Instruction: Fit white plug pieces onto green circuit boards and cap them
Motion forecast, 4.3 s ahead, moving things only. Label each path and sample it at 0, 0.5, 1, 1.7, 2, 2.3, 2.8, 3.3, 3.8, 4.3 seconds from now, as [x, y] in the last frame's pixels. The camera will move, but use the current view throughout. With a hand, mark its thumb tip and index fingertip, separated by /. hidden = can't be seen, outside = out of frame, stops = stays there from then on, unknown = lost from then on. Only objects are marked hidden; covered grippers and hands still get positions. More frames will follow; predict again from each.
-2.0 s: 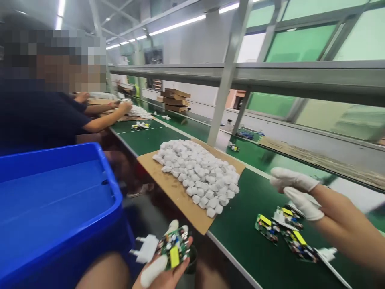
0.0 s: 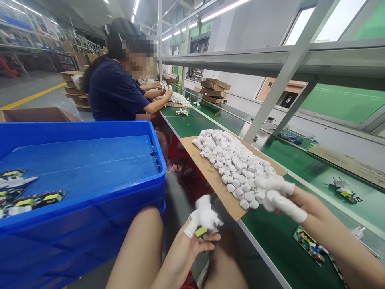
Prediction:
green circuit board with white plug: [205, 225] [219, 250] [222, 236] [219, 221] [229, 225] [232, 237] [239, 241] [241, 240] [238, 235] [248, 234]
small white pad: [263, 193] [224, 246] [217, 230] [210, 213] [221, 218] hidden hidden hidden hidden hidden
left hand: [202, 216]/[208, 211] [237, 251]/[233, 225] [229, 240]/[218, 207] [223, 228]/[213, 201] [212, 225]/[218, 203] [226, 225]/[220, 206] [222, 236]/[221, 220] [229, 230]/[224, 216] [223, 214]/[222, 208] [231, 230]/[232, 213]
right hand: [270, 196]/[259, 186] [232, 252]/[220, 240] [232, 230]/[222, 221] [231, 223]/[227, 194] [223, 213]/[217, 195] [229, 227]/[222, 208] [249, 244]/[246, 244] [247, 241]/[251, 246] [256, 241]/[250, 243] [249, 237]/[248, 202]

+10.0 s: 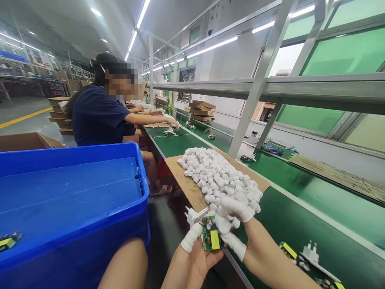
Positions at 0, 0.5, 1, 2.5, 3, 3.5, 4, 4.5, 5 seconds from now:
green circuit board with white plug: [211, 234] [200, 248] [200, 249] [206, 259] [206, 260] [204, 259] [203, 259] [207, 266] [202, 258]
small white pad: [224, 224] [213, 230] [207, 245] [206, 258] [205, 257] [206, 258] [204, 263] [208, 262] [201, 254]
left hand: [204, 224]/[215, 215] [201, 231]/[203, 230] [202, 237]/[204, 226] [192, 240]/[194, 231] [197, 241]/[198, 230] [206, 254]/[202, 237] [197, 245]/[202, 236] [207, 262]/[203, 236] [192, 247]/[194, 227]
right hand: [226, 228]/[220, 205] [214, 240]/[212, 215] [210, 254]/[202, 222] [208, 240]/[194, 239] [209, 244]/[193, 247] [216, 241]/[194, 251] [199, 249]/[193, 254] [211, 228]/[197, 246] [206, 247]/[199, 260]

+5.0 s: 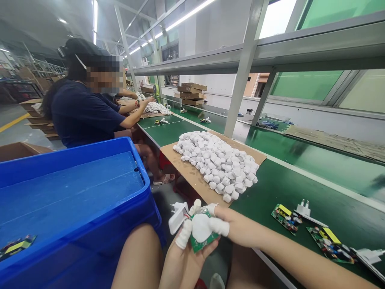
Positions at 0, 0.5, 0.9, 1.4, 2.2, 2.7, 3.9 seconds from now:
green circuit board with white plug: [203, 230] [196, 251] [193, 231] [183, 227] [206, 238] [203, 215] [203, 222]
left hand: [193, 223]/[193, 205] [186, 245]/[199, 237] [195, 232]/[191, 215] [183, 228]/[181, 214] [221, 238]/[204, 207] [189, 211]/[193, 201] [194, 215]/[191, 206]
right hand: [204, 221]/[201, 231] [253, 162]/[247, 158] [244, 181]/[245, 177] [255, 178]/[252, 183] [210, 226]/[200, 220] [210, 233]/[203, 197] [213, 232]/[199, 206]

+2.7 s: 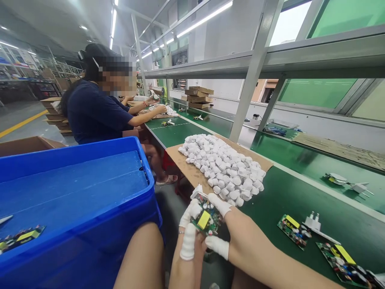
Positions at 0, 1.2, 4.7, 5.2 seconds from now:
green circuit board with white plug: [206, 219] [207, 227] [292, 149] [292, 149]
right hand: [213, 238]/[207, 201] [216, 237]/[203, 209] [250, 173]/[245, 170] [253, 173]/[246, 172]

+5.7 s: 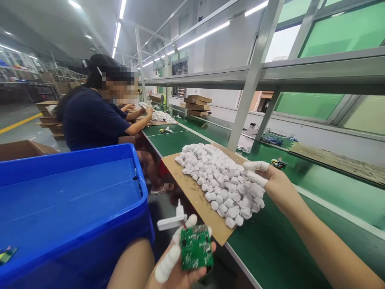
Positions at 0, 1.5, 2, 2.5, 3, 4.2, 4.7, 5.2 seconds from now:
green circuit board with white plug: hidden [191, 250] [197, 254] [193, 255] [193, 262] [181, 259] [186, 255] [180, 245]
small white pad: [253, 174] [195, 254] [201, 253] [194, 251] [194, 256] [194, 253] hidden hidden
right hand: [247, 173]/[244, 169] [202, 274]/[188, 233] [201, 237]/[194, 235] [192, 269]/[185, 237] [197, 245]/[185, 240] [254, 188]/[248, 184] [255, 186]/[250, 190] [258, 173]/[251, 169]

